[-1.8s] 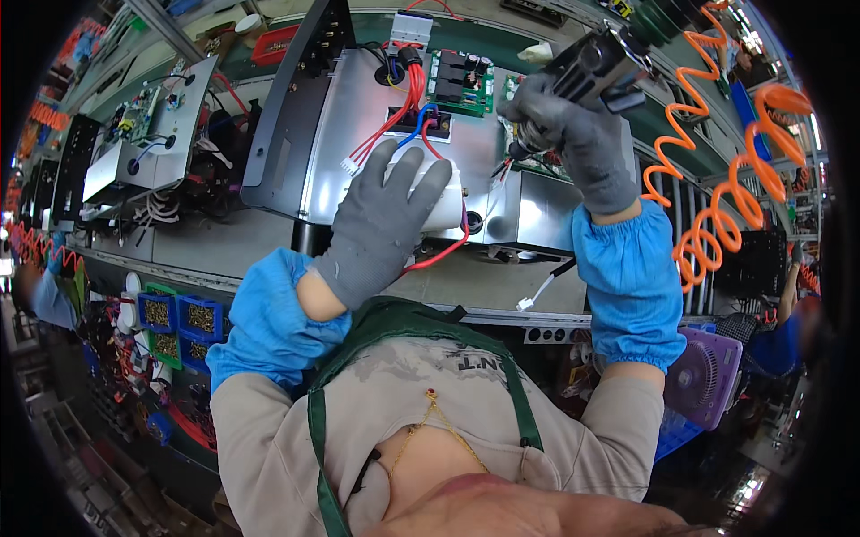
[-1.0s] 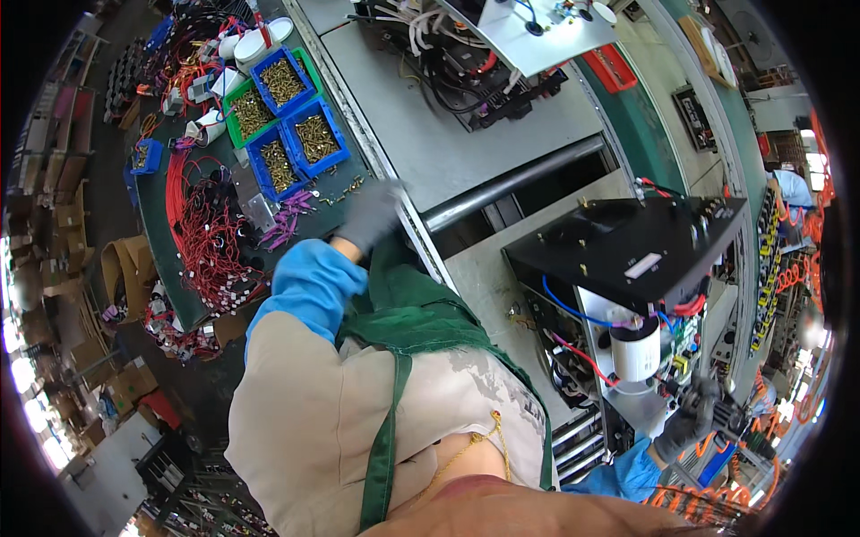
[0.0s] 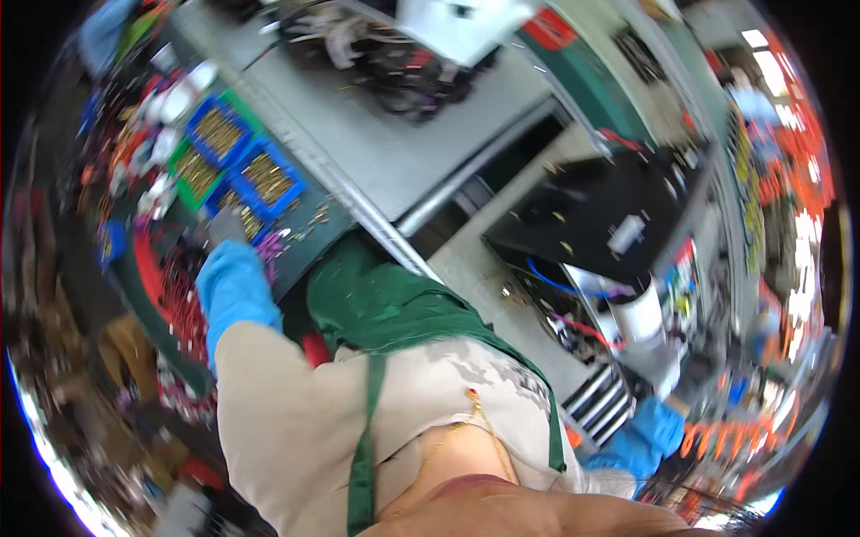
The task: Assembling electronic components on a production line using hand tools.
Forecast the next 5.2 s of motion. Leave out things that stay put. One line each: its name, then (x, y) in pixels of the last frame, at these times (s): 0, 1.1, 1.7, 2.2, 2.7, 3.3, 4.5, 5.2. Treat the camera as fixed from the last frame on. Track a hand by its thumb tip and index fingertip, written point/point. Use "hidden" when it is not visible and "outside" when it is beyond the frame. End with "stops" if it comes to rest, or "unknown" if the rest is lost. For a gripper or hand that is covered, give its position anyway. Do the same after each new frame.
pneumatic screwdriver: hidden (723, 429) (720, 427) (739, 411) (732, 343) (728, 315) (747, 367) (738, 371)
white cylindrical capacitor: (636, 311) (636, 311) (636, 311) (636, 311) (637, 293) (644, 296) (646, 304) (646, 304)
left hand: (235, 214)/(231, 217) (636, 308)/(640, 306) (645, 312)/(642, 307) (640, 301)/(641, 293) (602, 303)/(657, 270) (611, 311)/(654, 267) (639, 244)/(636, 277) (621, 265)/(625, 284)
right hand: (713, 344)/(708, 323) (724, 440)/(730, 424) (720, 434)/(725, 417) (738, 401)/(738, 381) (726, 332)/(723, 321) (711, 315)/(716, 299) (745, 369)/(735, 348) (733, 369)/(729, 345)

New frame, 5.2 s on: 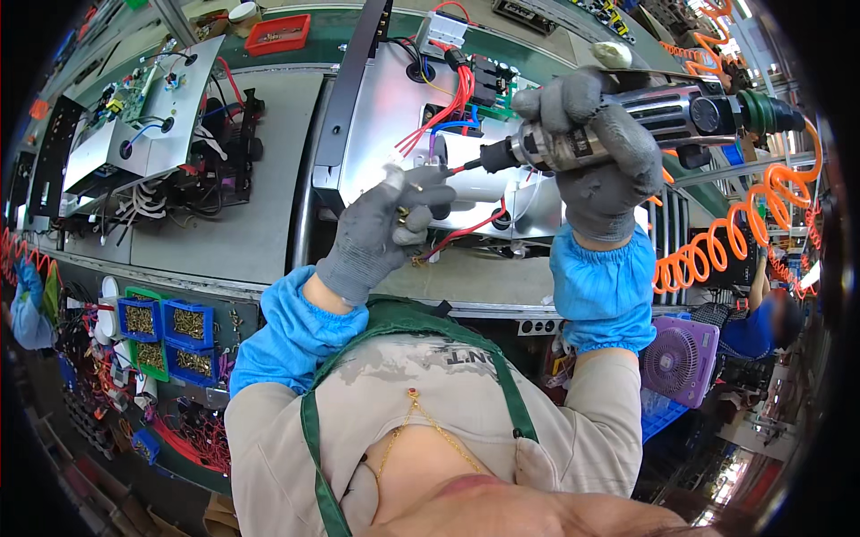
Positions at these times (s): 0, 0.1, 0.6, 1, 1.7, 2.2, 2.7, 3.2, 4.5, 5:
pneumatic screwdriver: (632, 125) (636, 128) (638, 141) (635, 140) (602, 114) (504, 44) (490, 35) (472, 31) (695, 184) (712, 233)
left hand: (395, 166)/(437, 172) (398, 177)/(432, 174) (402, 181)/(428, 167) (410, 187)/(434, 168) (420, 201)/(427, 188) (433, 209)/(428, 185) (429, 206)/(426, 189) (431, 207)/(425, 191) (429, 200)/(455, 188) (445, 184)/(465, 186)
right hand: (615, 130)/(577, 109) (638, 131)/(588, 99) (641, 146)/(594, 110) (640, 139)/(596, 117) (609, 107)/(555, 85) (448, 99)/(438, 73) (431, 77)/(422, 68) (426, 65)/(422, 46) (707, 200)/(678, 168) (727, 245)/(708, 210)

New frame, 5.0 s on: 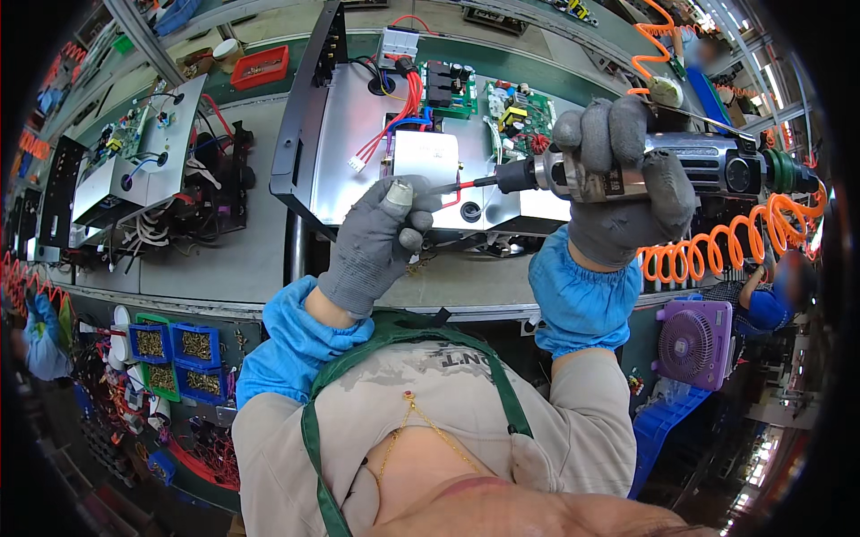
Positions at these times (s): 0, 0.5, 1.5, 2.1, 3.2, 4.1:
pneumatic screwdriver: (658, 168) (662, 170) (512, 70) (513, 81) (539, 83) (503, 82)
left hand: (396, 183)/(419, 183) (409, 164)/(430, 163) (402, 187)/(386, 145) (399, 190)/(382, 143) (396, 193)/(377, 144) (392, 191)/(374, 150)
right hand: (681, 178)/(646, 144) (686, 179)/(667, 129) (469, 115)/(462, 85) (464, 127)/(458, 96) (485, 101)/(483, 68) (465, 110)/(450, 86)

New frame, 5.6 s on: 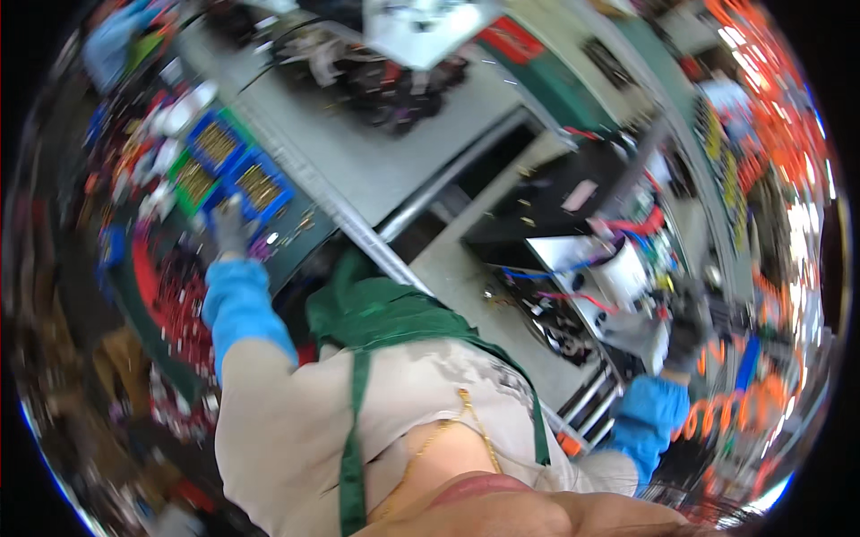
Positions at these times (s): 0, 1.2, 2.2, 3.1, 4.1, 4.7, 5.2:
pneumatic screwdriver: (712, 315) (714, 316) (749, 289) (694, 236) (684, 229) (689, 226) (692, 259)
circuit breaker with metal bracket and red wires: hidden (687, 156) (686, 223) (609, 216) (622, 242) (624, 242) (613, 233)
left hand: (248, 211)/(231, 199) (701, 183)/(696, 143) (702, 230)/(707, 194) (582, 230)/(594, 219) (577, 266)/(589, 246) (587, 284)/(601, 272) (333, 203)/(331, 194)
right hand: (695, 303)/(702, 276) (684, 312)/(703, 286) (734, 301)/(743, 247) (671, 268)/(657, 216) (658, 257)/(655, 210) (654, 256)/(653, 213) (665, 266)/(677, 227)

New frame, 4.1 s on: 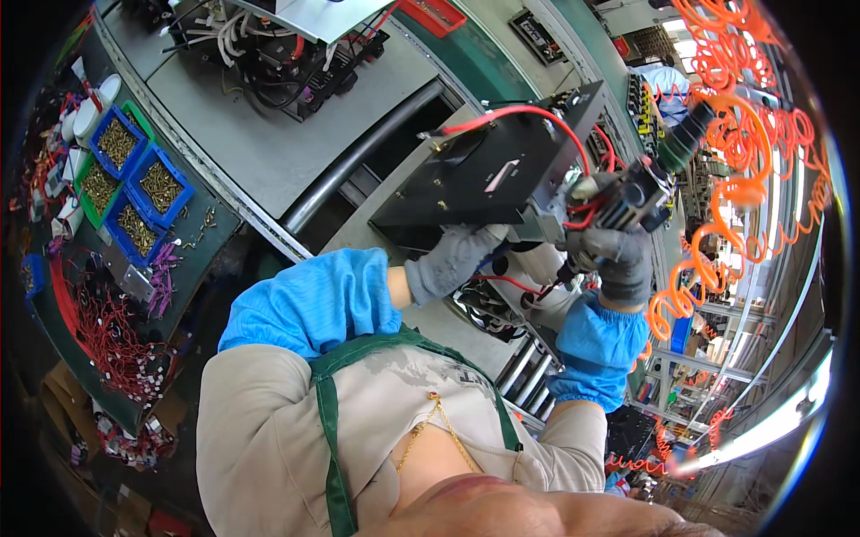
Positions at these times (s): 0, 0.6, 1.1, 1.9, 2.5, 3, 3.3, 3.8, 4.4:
pneumatic screwdriver: (625, 208) (626, 201) (627, 233) (639, 237) (636, 303) (687, 357) (697, 322) (676, 286) (672, 293)
brass screw: hidden hidden hidden hidden hidden hidden (375, 133) (409, 156) (417, 166)
left hand: (495, 243)/(506, 221) (508, 264)/(523, 249) (221, 203)/(218, 192) (122, 144)/(120, 133) (115, 141)/(110, 139) (191, 109)/(193, 94) (362, 139)/(385, 117) (386, 141)/(405, 128) (411, 154)/(421, 154)
right hand: (597, 241)/(588, 186) (587, 235)/(582, 186) (598, 241)/(608, 198) (595, 267)/(589, 253) (612, 296)/(633, 258) (693, 376)/(729, 316) (722, 362)/(777, 284) (711, 329)/(692, 299) (699, 324)/(749, 247)

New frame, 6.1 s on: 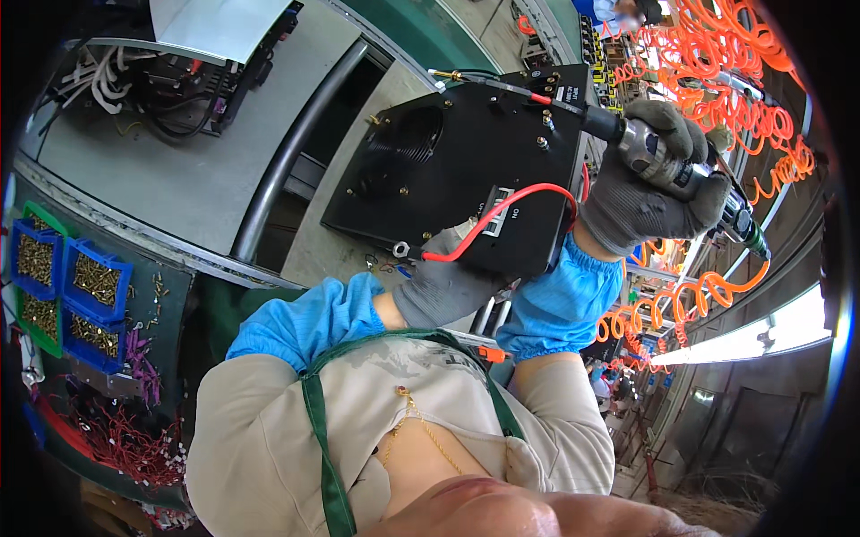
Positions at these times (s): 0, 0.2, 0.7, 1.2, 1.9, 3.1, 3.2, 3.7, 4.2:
pneumatic screwdriver: (672, 161) (693, 151) (727, 116) (601, 54) (492, 46) (421, 72) (413, 68) (598, 42) (724, 192)
brass screw: (446, 75) (469, 85) (505, 106) (521, 178) (520, 181) (523, 185) hidden hidden hidden
left hand: (477, 232)/(513, 218) (512, 252)/(521, 227) (476, 227)/(518, 219) (500, 236)/(526, 226) (501, 251)/(528, 222) (507, 241)/(520, 241) (529, 262)/(539, 252) (240, 231)/(241, 210) (49, 263)/(49, 265)
right hand: (725, 192)/(730, 148) (749, 174)/(747, 125) (780, 122)/(743, 45) outside outside (346, 42)/(378, 49) (350, 5)/(371, 22) (601, 42)/outside (788, 201)/(759, 143)

